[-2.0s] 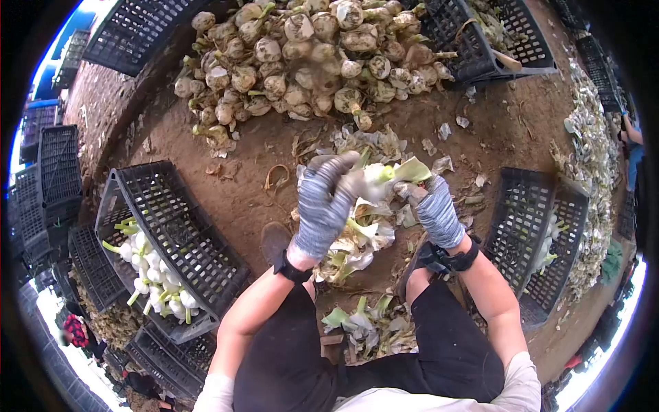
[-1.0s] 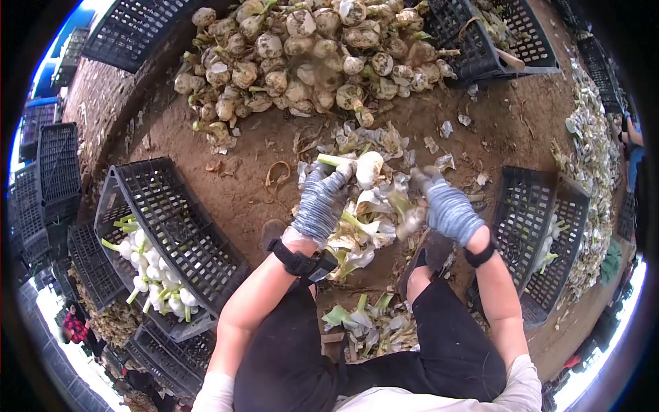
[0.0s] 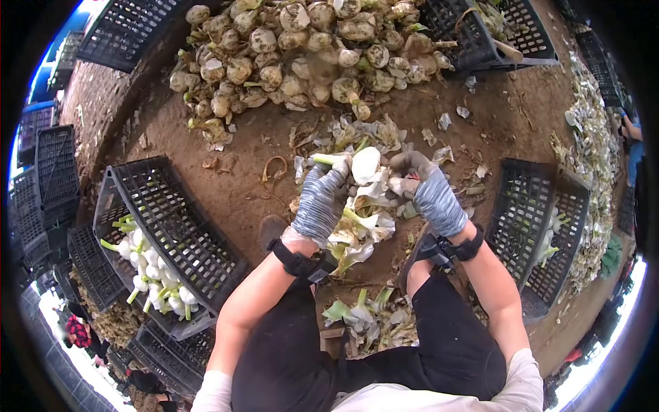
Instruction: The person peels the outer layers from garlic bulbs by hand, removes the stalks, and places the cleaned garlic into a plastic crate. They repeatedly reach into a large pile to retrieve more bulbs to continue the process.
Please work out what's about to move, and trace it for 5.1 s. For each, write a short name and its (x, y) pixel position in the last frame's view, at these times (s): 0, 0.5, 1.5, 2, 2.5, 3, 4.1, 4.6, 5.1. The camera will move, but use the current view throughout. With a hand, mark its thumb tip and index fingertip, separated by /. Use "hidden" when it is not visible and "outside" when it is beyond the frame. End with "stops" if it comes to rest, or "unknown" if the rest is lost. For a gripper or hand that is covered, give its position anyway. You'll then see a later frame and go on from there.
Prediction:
garlic bulb with green stalk: (366, 165) (351, 160) (339, 177) (355, 200) (346, 194) (348, 189) (339, 187) (350, 193) (133, 253)
small garlic bulb: (361, 109) (361, 109) (353, 145) (367, 159) (373, 164) (384, 170) (362, 157) (377, 162) (567, 229)
left hand: (347, 160)/(350, 153) (329, 148)/(337, 155) (366, 170)/(346, 127) (371, 179)/(367, 152) (356, 161)/(356, 147) (372, 177)/(362, 148) (341, 160)/(348, 150) (354, 164)/(360, 161) (135, 255)/(113, 245)
right hand: (394, 176)/(392, 162) (402, 185)/(402, 173) (373, 131)/(369, 135) (390, 154)/(385, 147) (403, 168)/(397, 155) (408, 175)/(403, 161) (413, 185)/(412, 151) (409, 161)/(411, 121) (566, 218)/(577, 206)

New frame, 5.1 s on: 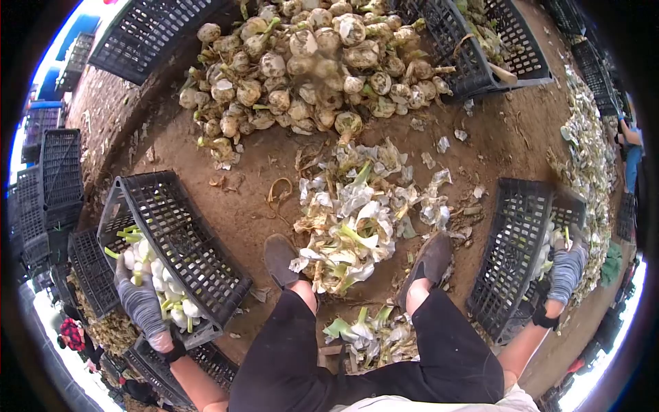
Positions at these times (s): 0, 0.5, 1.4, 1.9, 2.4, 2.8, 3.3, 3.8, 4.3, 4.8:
large garlic bulb with thick stalk: (348, 124) (345, 122) (358, 181) (367, 196) (379, 205) (378, 203) (351, 185) (321, 181) (132, 254) hidden
garlic bulb with thin stalk: hidden hidden hidden hidden hidden hidden hidden hidden (355, 80) (339, 186)
left hand: (142, 265)/(121, 254) (325, 221)/(309, 179) (348, 189)/(357, 165) (347, 173)/(349, 167) (358, 186)/(380, 195) (370, 194)/(364, 182) (338, 185)/(349, 174) (301, 177)/(314, 170) (126, 253)/(107, 256) (348, 200)/(334, 165)
right hand: (560, 232)/(571, 220) (355, 136)/(349, 119) (385, 185)/(378, 173) (390, 202)/(385, 190) (405, 190)/(400, 179) (402, 197)/(397, 181) (382, 239)/(375, 224) (389, 222)/(377, 201) (339, 82)/(355, 77) (346, 169)/(344, 168)

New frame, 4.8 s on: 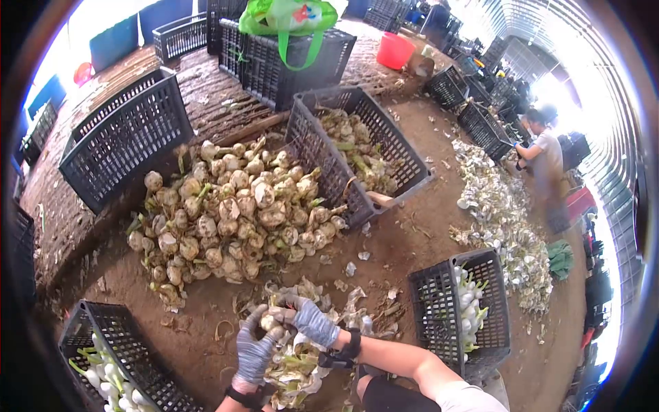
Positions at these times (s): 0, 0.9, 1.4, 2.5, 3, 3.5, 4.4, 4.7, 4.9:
garlic bulb with thin stalk: (272, 321) (290, 330) (281, 331) (294, 325) (295, 326) (295, 328) (300, 329) (296, 325) (296, 325)
left hand: (280, 330)/(265, 308) (288, 332)/(291, 320) (271, 316)/(292, 339) (298, 329)/(290, 315) (290, 331)/(288, 320) (291, 331)/(291, 319) (285, 331)/(285, 323) stops
right hand: (274, 309)/(273, 309) (299, 329)/(292, 318) (298, 326)/(292, 320) (310, 319)/(305, 313) (312, 316)/(308, 309) (309, 326)/(304, 311) (316, 341)/(312, 339) (312, 328)/(308, 311) (317, 329)/(312, 321)

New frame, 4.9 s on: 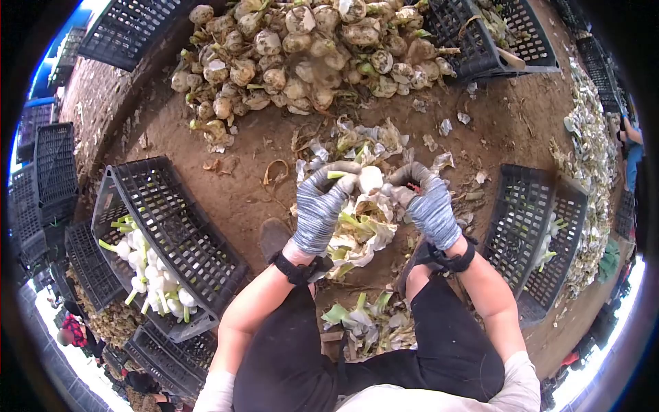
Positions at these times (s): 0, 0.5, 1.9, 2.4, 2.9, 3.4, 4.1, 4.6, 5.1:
garlic bulb with thin stalk: (370, 179) (366, 173) (360, 184) (365, 192) (361, 186) (340, 172) (284, 150) (315, 158) (328, 186)
small dirty garlic bulb: hidden hidden hidden hidden hidden hidden (343, 50) (325, 128) (343, 161)
left hand: (354, 179)/(356, 168) (353, 177)/(351, 165) (354, 174)/(349, 163) (361, 181)/(355, 170) (347, 176)/(350, 173) (315, 161)/(328, 152) (286, 124)/(289, 120) (334, 146)/(318, 114) (346, 176)/(341, 142)
right hand: (397, 192)/(392, 179) (380, 182)/(388, 168) (382, 174)/(379, 171) (382, 187)/(377, 178) (400, 197)/(396, 183) (374, 211)/(371, 199) (328, 54)/(345, 42) (334, 108)/(335, 114) (355, 152)/(351, 145)

